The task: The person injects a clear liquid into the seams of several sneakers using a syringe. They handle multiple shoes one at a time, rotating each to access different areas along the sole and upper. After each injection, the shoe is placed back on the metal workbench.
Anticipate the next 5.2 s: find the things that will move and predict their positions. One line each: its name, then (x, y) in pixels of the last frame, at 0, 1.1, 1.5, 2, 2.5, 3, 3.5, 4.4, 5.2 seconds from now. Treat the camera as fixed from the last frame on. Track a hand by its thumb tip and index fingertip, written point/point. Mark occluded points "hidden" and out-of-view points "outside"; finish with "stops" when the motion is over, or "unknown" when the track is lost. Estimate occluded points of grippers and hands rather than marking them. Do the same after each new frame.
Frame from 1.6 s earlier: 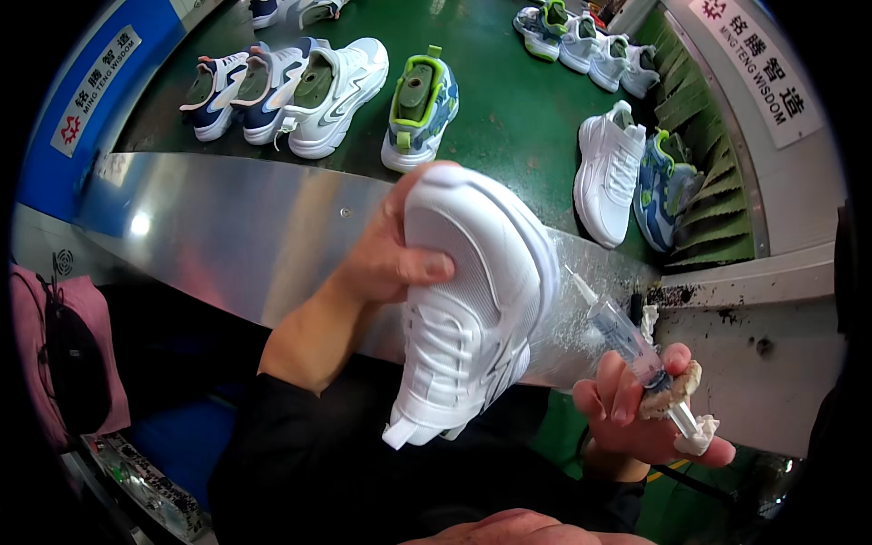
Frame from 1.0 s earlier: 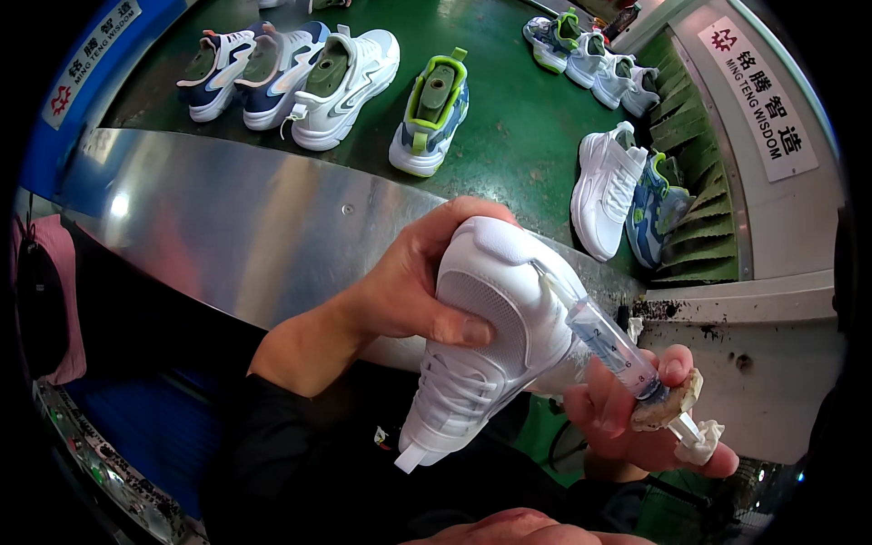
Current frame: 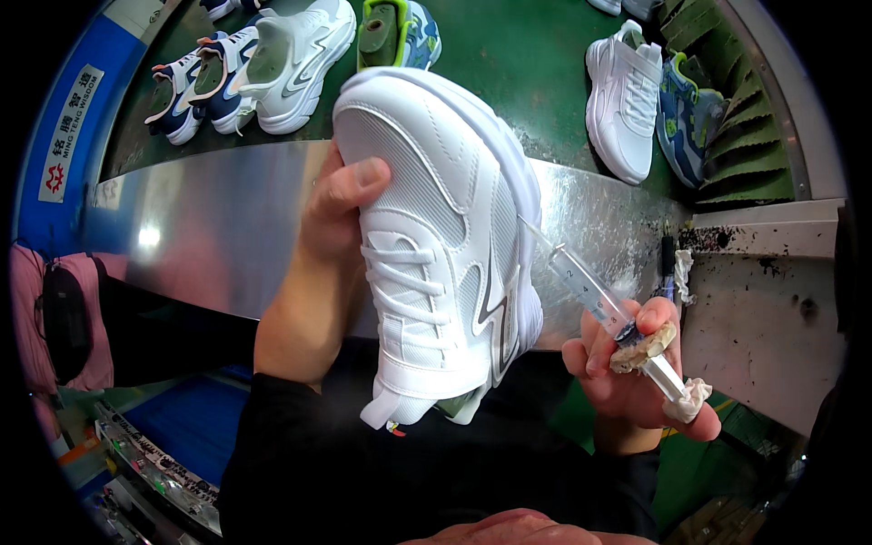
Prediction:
white sneaker: (439, 238) (431, 257) (425, 266) (417, 266) (357, 258) (350, 287) (389, 297) (399, 304) (449, 316)
clear syringe with padded plunger: (599, 302) (567, 360) (560, 375) (555, 378) (540, 360) (516, 350) (515, 354) (504, 383) (583, 458)
left hand: (372, 170)/(419, 121) (347, 109)/(417, 97) (347, 99)/(421, 92) (332, 120)/(407, 114) (244, 211)/(273, 199) (269, 355)/(271, 308) (349, 415)/(361, 355) (399, 429)/(423, 366) (472, 415)/(509, 378)
right hand: (716, 444)/(645, 315) (672, 457)/(598, 372) (649, 464)/(596, 389) (641, 463)/(588, 394) (598, 473)/(563, 374) (551, 473)/(533, 369) (550, 483)/(530, 378) (568, 504)/(523, 407) outside/(596, 484)

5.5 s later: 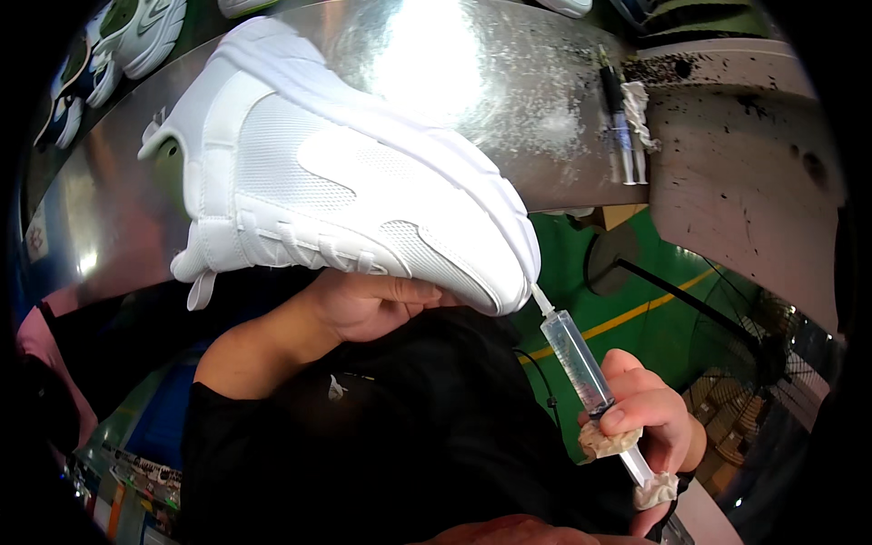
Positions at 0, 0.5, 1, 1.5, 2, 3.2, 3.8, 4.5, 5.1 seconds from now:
white sneaker: (341, 177) (382, 145) (381, 119) (341, 154) (319, 188) (297, 184) (301, 176) outside outside
clear syringe with padded plunger: (583, 375) (586, 340) (547, 331) (598, 281) (578, 192) (505, 272) (601, 127) (569, 120) (573, 124)
blue sneaker with lime-green trim: (248, 7) (248, 7) (248, 7) (248, 7) (248, 7) (248, 7) (248, 7) (248, 7) outside
left hand: (423, 294)/(465, 238) (482, 224)/(504, 188) (486, 201)/(524, 182) (441, 278)/(476, 233) (406, 315)/(435, 270) (229, 304)/(213, 300) (351, 329)/(383, 274) outside outside
right hand: (625, 536)/(605, 432) (545, 501)/(570, 393) (493, 425)/(522, 368) (511, 403)/(587, 316) (591, 312)/(596, 191) (725, 413)/(545, 285) (594, 236)/(624, 134) (509, 209)/(572, 119) (503, 212)/(570, 121)

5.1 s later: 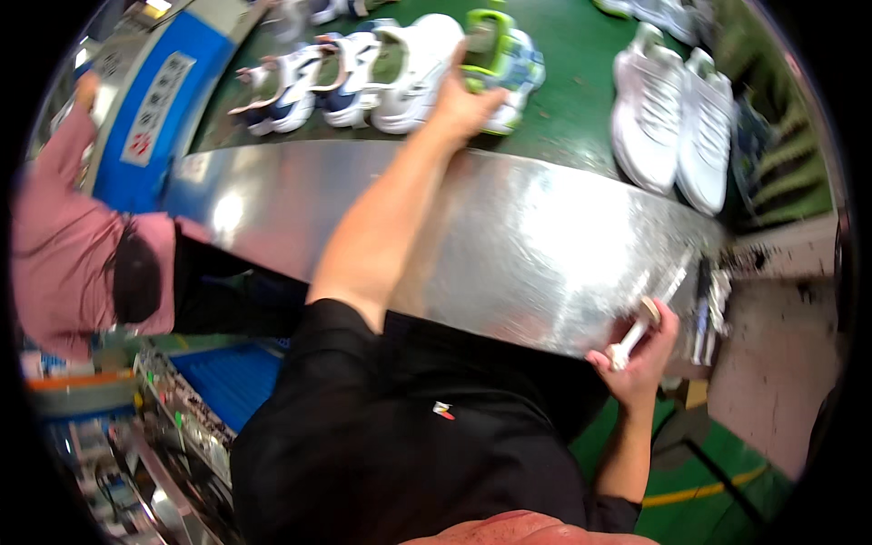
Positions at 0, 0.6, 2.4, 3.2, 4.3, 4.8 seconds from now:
clear syringe with padded plunger: (657, 305) (649, 333) (538, 275) (555, 292) (549, 322) (555, 312)
blue sneaker with lime-green trim: (501, 68) (496, 246) (337, 207) (356, 192) (396, 198) (401, 195)
left hand: (505, 95)/(470, 51) (421, 253)/(412, 167) (413, 238)/(460, 144) (415, 216)/(441, 129) (414, 183)/(444, 123) (413, 177)/(443, 125)
right hand: (585, 359)/(657, 302) (584, 408)/(648, 339) (643, 510)/(579, 274) (638, 511)/(593, 306) (586, 530)/(559, 351) (589, 524)/(563, 343)

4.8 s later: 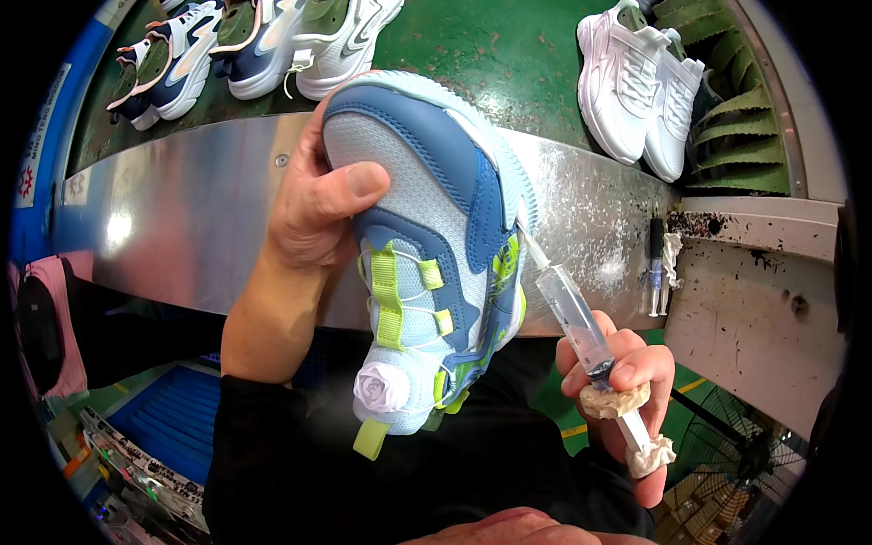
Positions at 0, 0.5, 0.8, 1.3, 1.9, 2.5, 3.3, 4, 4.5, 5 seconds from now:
clear syringe with padded plunger: (580, 330) (573, 331) (572, 317) (562, 311) (557, 320) (555, 321) (553, 313) (545, 339) (534, 383) (544, 370)
blue sneaker with lime-green trim: (433, 249) (432, 247) (430, 248) (425, 239) (423, 244) (418, 243) (416, 240) (407, 243) (400, 257) (399, 255)
left hand: (373, 175)/(394, 89) (373, 176)/(398, 96) (371, 172)/(399, 98) (362, 141)/(397, 97) (332, 125)/(388, 103) (329, 124)/(379, 103) (329, 121)/(375, 102) (348, 109)/(391, 95) (339, 90)/(388, 90) (340, 92)/(386, 93)
right hand: (654, 507)/(615, 376) (646, 505)/(611, 375) (646, 497)/(616, 363) (639, 473)/(601, 351) (658, 445)/(600, 346) (672, 427)/(596, 342) (665, 426)/(594, 335) (632, 467)/(574, 367) (615, 489)/(561, 410) (626, 471)/(581, 395)

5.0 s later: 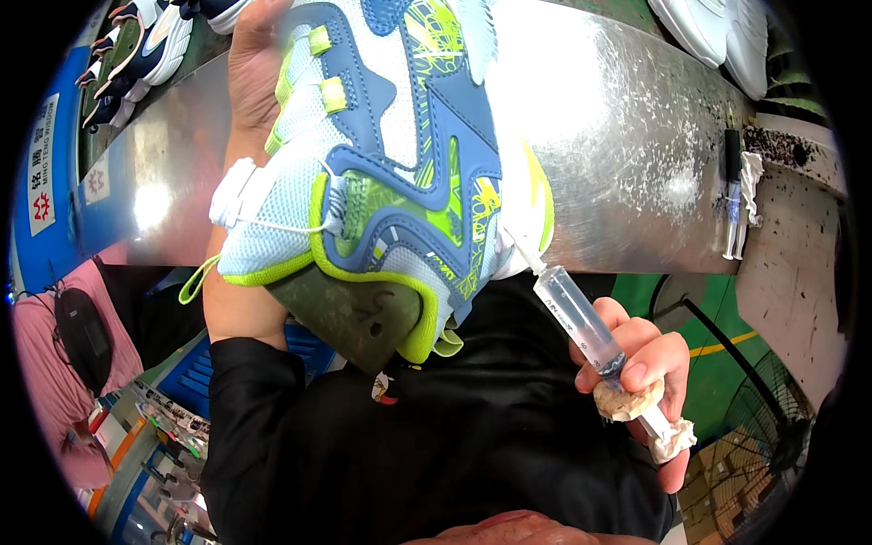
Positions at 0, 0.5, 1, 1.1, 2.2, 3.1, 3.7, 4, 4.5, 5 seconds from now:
clear syringe with padded plunger: (586, 330) (580, 332) (592, 322) (591, 321) (560, 302) (537, 272) (574, 267) (572, 271) (552, 266) (536, 278)
blue sneaker with lime-green trim: (386, 166) (389, 168) (384, 170) (379, 170) (352, 195) (344, 220) (353, 216) (357, 214) stops
left hand: outside outside outside outside (218, 92)/(266, 81) (279, 329)/(298, 274) unknown
right hand: (666, 493)/(633, 380) (682, 480)/(615, 375) (713, 442)/(646, 351) (713, 438)/(647, 348) (615, 455)/(589, 346) (577, 450)/(559, 313) (701, 450)/(616, 297) (689, 460)/(618, 308) (634, 467)/(586, 313) (621, 491)/(577, 337)

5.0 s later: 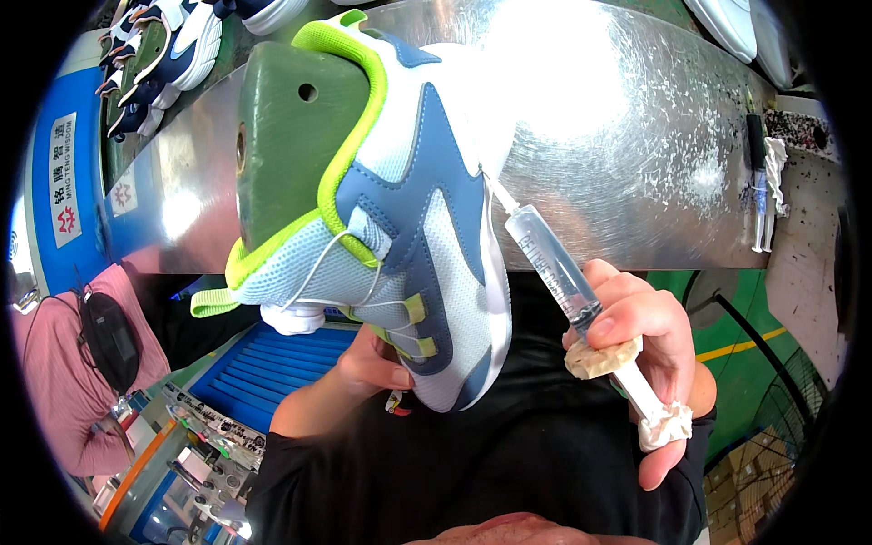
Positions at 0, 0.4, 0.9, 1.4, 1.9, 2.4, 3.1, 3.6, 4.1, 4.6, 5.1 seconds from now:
clear syringe with padded plunger: (560, 277) (558, 338) (609, 427) (677, 448) (674, 429) (637, 405) (717, 290) (704, 281) (570, 221) (569, 216) (623, 252)
blue sneaker with lime-green trim: (388, 218) (378, 223) (410, 226) (472, 217) (509, 198) (499, 177) (470, 220) hidden hidden hidden hidden
left hand: (406, 387)/(443, 297) (417, 386)/(460, 296) (462, 381)/(507, 330) (564, 341)/(610, 304) (607, 314)/(647, 270) (616, 288)/(670, 255) (567, 356)/(602, 305) unknown
right hand: (642, 498)/(601, 338) (652, 538)/(592, 389) outside/(631, 489) outside/(668, 508) outside/(636, 487) (543, 491)/(598, 449) (639, 409)/(721, 307) (746, 470)/(732, 286) (722, 539)/(642, 237) (743, 520)/(643, 242) unknown

